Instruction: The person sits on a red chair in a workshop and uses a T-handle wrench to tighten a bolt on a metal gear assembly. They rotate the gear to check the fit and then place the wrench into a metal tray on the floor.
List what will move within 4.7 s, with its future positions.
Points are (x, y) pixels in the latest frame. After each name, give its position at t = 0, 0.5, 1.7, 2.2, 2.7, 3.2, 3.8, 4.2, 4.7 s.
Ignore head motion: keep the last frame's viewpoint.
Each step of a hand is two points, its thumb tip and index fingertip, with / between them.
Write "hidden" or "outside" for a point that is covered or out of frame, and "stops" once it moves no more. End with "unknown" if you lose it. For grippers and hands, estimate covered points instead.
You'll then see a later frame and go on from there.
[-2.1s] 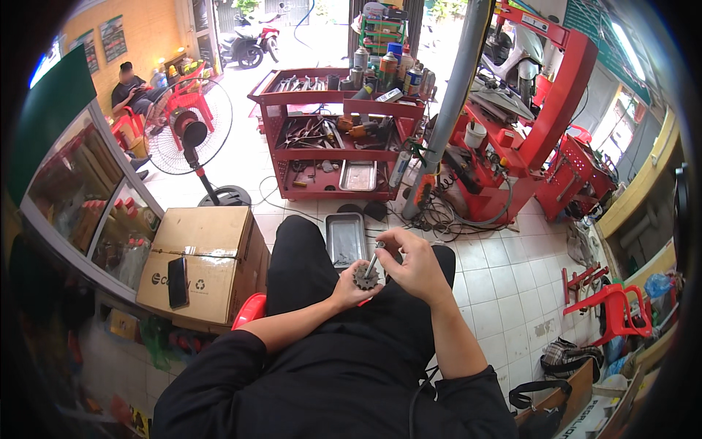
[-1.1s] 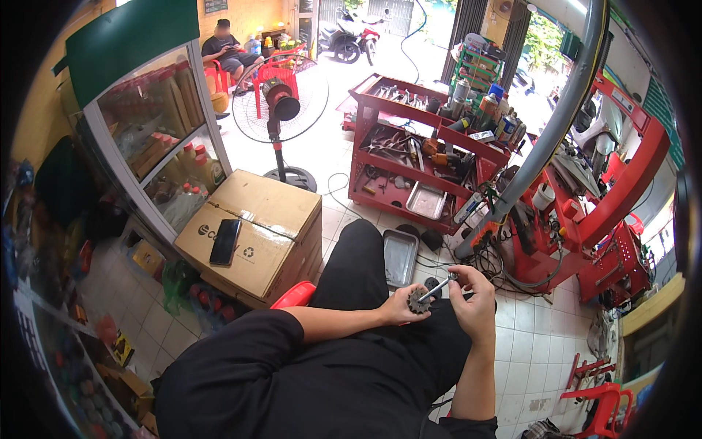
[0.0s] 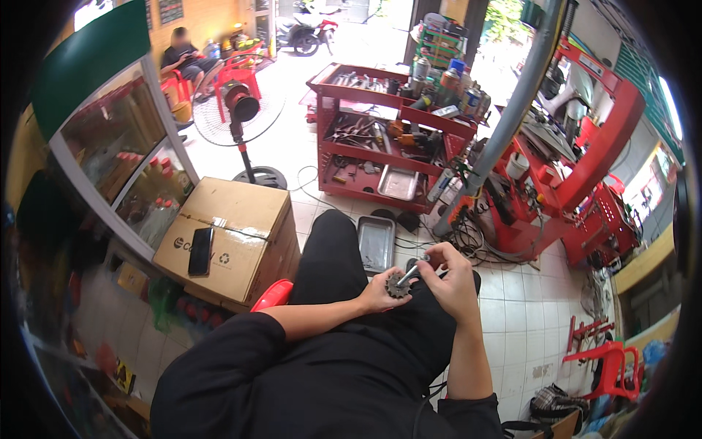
toothed metal gear assembly: (397, 285) (397, 286) (397, 284) (398, 282) (406, 302) (402, 296) (404, 302) stops
silver T-handle socket wrench: (414, 271) (413, 272) (416, 269) (425, 265) (437, 273) (435, 274) (433, 280) (429, 284) (426, 282)
left hand: (410, 298)/(405, 280) (409, 298)/(404, 281) (409, 297)/(403, 280) (409, 300)/(408, 278) (409, 324)/(419, 295) (409, 317)/(417, 289) (413, 328)/(415, 304) stops
right hand: (422, 265)/(427, 254) (423, 266)/(426, 254) (422, 265)/(426, 253) (434, 258)/(440, 247) (446, 260)/(451, 248) (443, 262)/(451, 252) (441, 269)/(449, 259) (443, 273)/(438, 252) (439, 276)/(432, 256)

